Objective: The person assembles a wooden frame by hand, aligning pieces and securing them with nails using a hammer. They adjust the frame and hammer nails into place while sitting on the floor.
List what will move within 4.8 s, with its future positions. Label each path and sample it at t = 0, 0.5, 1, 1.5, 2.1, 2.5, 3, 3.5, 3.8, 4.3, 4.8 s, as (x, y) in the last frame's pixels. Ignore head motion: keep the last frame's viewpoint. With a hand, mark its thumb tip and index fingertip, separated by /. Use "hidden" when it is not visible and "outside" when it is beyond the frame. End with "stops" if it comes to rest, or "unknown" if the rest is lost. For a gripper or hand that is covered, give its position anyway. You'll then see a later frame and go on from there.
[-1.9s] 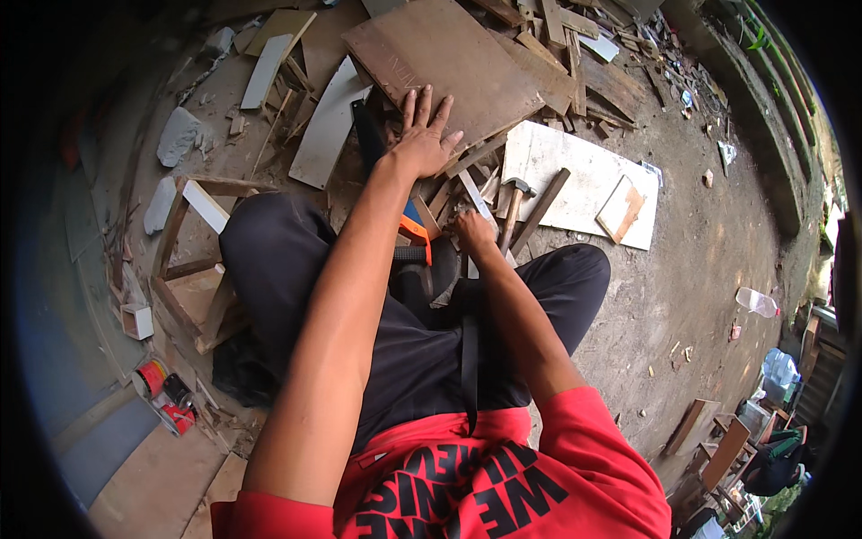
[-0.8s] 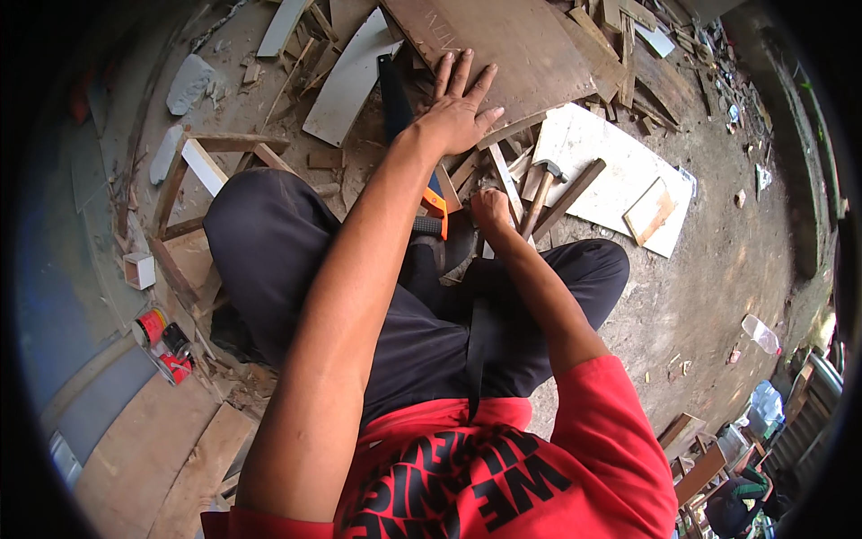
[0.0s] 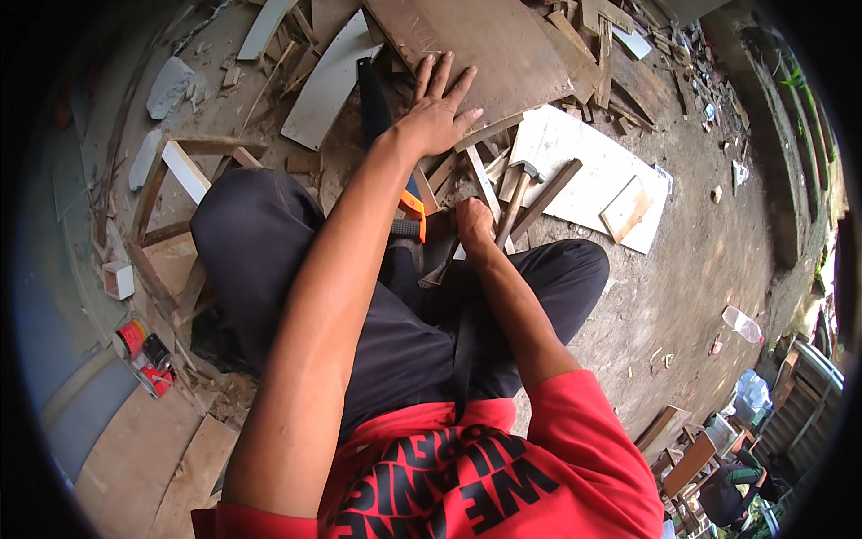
small metal nail: hidden hidden hidden hidden hidden hidden (515, 170) (505, 186) (488, 167) hidden hidden
right hand: (461, 208)/(464, 213) (463, 212)/(464, 211) (459, 230)/(463, 230) (465, 212)/(466, 215) (466, 211)/(467, 214) (472, 173)/(481, 180) (515, 173)/(506, 177) (512, 192)/(500, 193) (529, 186)/(518, 188) (498, 216)/(511, 218) (492, 213)/(503, 217)

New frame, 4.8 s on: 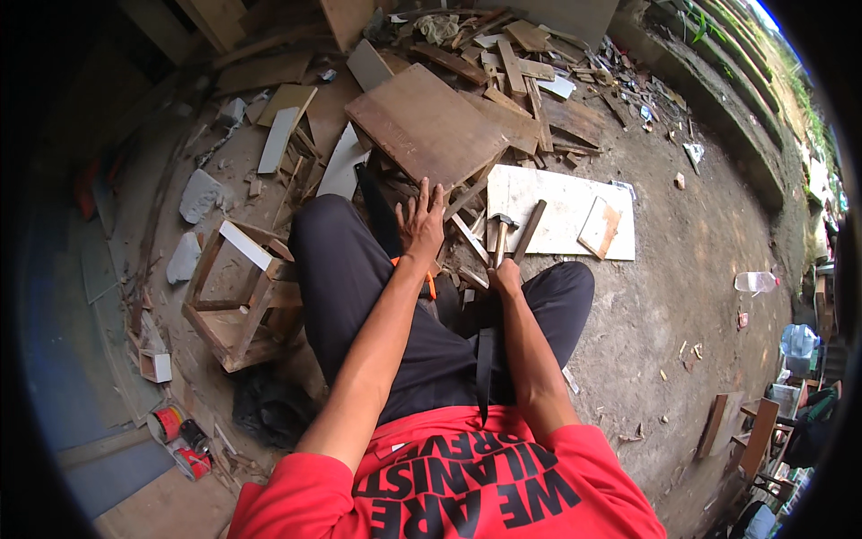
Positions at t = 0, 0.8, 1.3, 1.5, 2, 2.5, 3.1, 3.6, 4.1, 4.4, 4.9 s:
claw hammer with wooden handle: (501, 245) (508, 243) (500, 255) (493, 255) (494, 245) (459, 197) (458, 192) (459, 183) (463, 194) (458, 197) (457, 178)
left hand: (439, 212)/(440, 186) (434, 167)/(435, 159) (440, 189)/(431, 168) (438, 190)/(428, 168) stops
right hand: (489, 268)/(499, 270) (495, 263)/(506, 271) (494, 260)/(496, 276) (490, 259)/(490, 271) (493, 272)/(488, 282) (463, 239)/(472, 239) (467, 232)/(476, 230) (465, 230)/(474, 231) (468, 239)/(477, 237) (466, 238)/(476, 240) (462, 227)/(470, 225)

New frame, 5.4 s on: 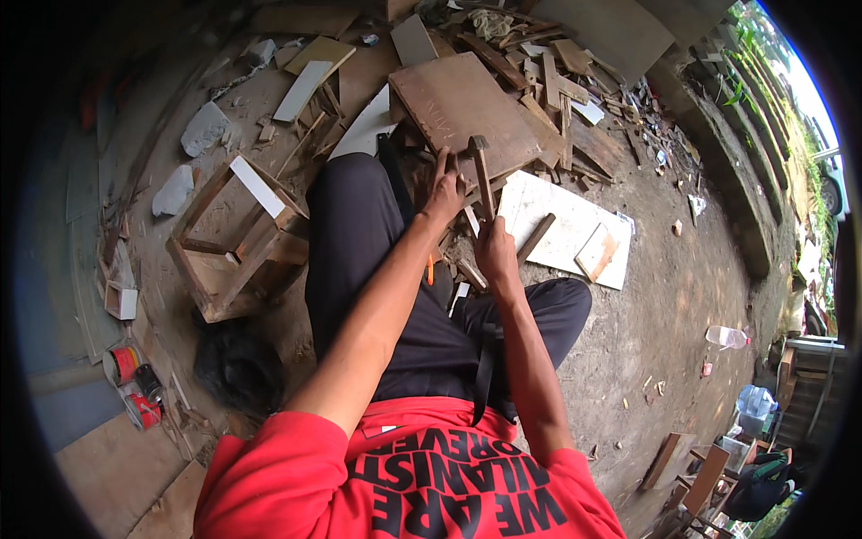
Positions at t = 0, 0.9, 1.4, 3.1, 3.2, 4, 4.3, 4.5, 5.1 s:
claw hammer with wooden handle: (483, 186) (497, 170) (477, 188) (467, 210) (471, 212) (393, 217) (387, 223) (390, 223) (326, 235)
small metal nail: (461, 155) (464, 157) (461, 156) hidden hidden (253, 242) (257, 240) stops
left hand: (461, 178)/(453, 152) (461, 176)/(454, 150) (460, 177)/(452, 149) (233, 249)/(235, 233) (236, 248)/(240, 235) (251, 247)/(254, 241) (256, 247)/(257, 241) stops
right hand: (484, 231)/(491, 231) (486, 219)/(494, 216) (476, 229)/(483, 230) (448, 245)/(440, 259) (449, 247)/(441, 261) (382, 264)/(384, 278) (376, 265)/(381, 280) (379, 265)/(383, 280) (341, 289)/(355, 296)

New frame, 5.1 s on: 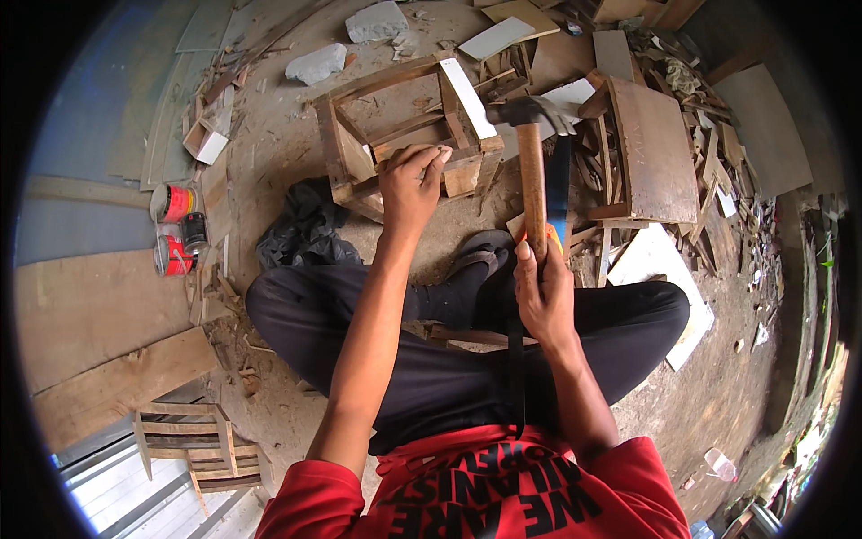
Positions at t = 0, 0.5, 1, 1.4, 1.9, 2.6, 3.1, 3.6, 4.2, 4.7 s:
claw hammer with wooden handle: (533, 186) (497, 181) (508, 170) (510, 166) (527, 152) (509, 168) (516, 154) (513, 164) (521, 167) (516, 180)
left hand: (444, 154)/(444, 150) (448, 159)/(448, 154) (449, 162)/(450, 158) (452, 164)/(450, 159) (449, 165)/(451, 158) (450, 166)/(452, 158) stops
right hand: (523, 246)/(527, 260) (516, 246)/(533, 250) (524, 246)/(539, 246) (524, 253)/(543, 250) (530, 239)/(541, 243) (525, 243)/(537, 242) (525, 245)/(540, 240) (522, 244)/(536, 241) (534, 240)/(551, 245) (523, 252)/(534, 264)

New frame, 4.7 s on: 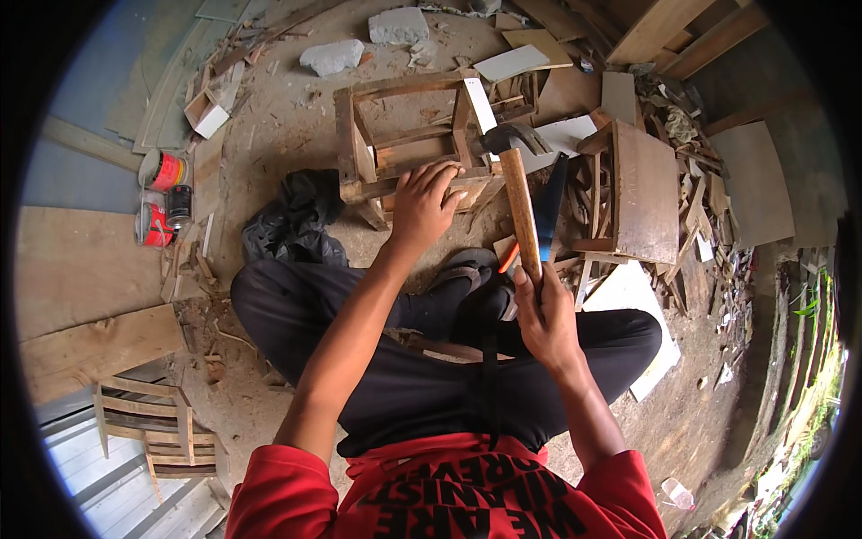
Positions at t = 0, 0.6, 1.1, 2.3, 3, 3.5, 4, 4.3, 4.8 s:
claw hammer with wooden handle: (521, 205) (515, 193) (527, 188) (546, 163) (527, 202) (509, 194) (508, 194) (515, 186) (525, 191)
left hand: (459, 187)/(459, 170) (458, 184)/(458, 171) (458, 185)/(459, 172) (460, 183)/(459, 174) (449, 201)/(432, 177) (455, 195)/(434, 177) (455, 198)/(437, 179) (455, 202)/(432, 184) (457, 198)/(431, 183)
right hand: (520, 274)/(526, 286) (520, 265)/(533, 269) (524, 262)/(538, 262) (537, 246)/(549, 250) (520, 256)/(528, 267) (514, 246)/(530, 257) (514, 248)/(532, 254) (529, 240)/(546, 245) (531, 245)/(549, 254)

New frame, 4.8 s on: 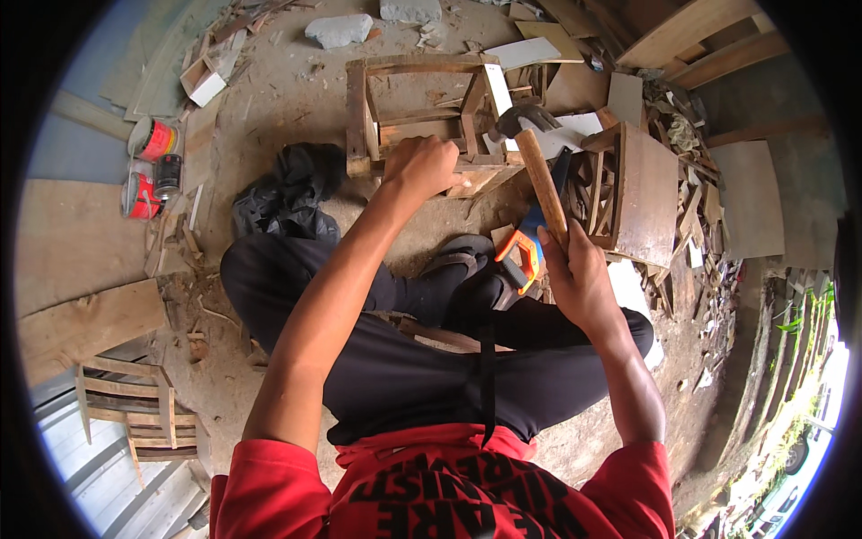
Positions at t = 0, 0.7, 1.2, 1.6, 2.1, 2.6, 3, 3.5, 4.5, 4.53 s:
claw hammer with wooden handle: (543, 183) (531, 198) (520, 191) (525, 187) (531, 188) (518, 176) (533, 178) (558, 154) (517, 111) (515, 104)
open wooden frame with white strip: (430, 125) (434, 126) (433, 125) (433, 126) (428, 124) (433, 124) (427, 123) (431, 125) (425, 146) (427, 141)
left hand: (465, 183)/(440, 165) (463, 184)/(441, 165) (464, 182)/(441, 161) (473, 177)/(465, 151) (468, 176)/(459, 150) (468, 176)/(455, 150) (458, 179)/(446, 156) (463, 178)/(450, 153) (443, 177)/(433, 139) (439, 175)/(426, 136)
right hand: (545, 239)/(560, 249) (539, 245)/(553, 249) (528, 242)/(543, 249) (527, 235)/(541, 247) (532, 236)/(543, 249) (521, 230)/(536, 245) (545, 233)/(550, 223) (595, 178)/(575, 150) (505, 106)/(523, 83) (493, 100)/(508, 70)

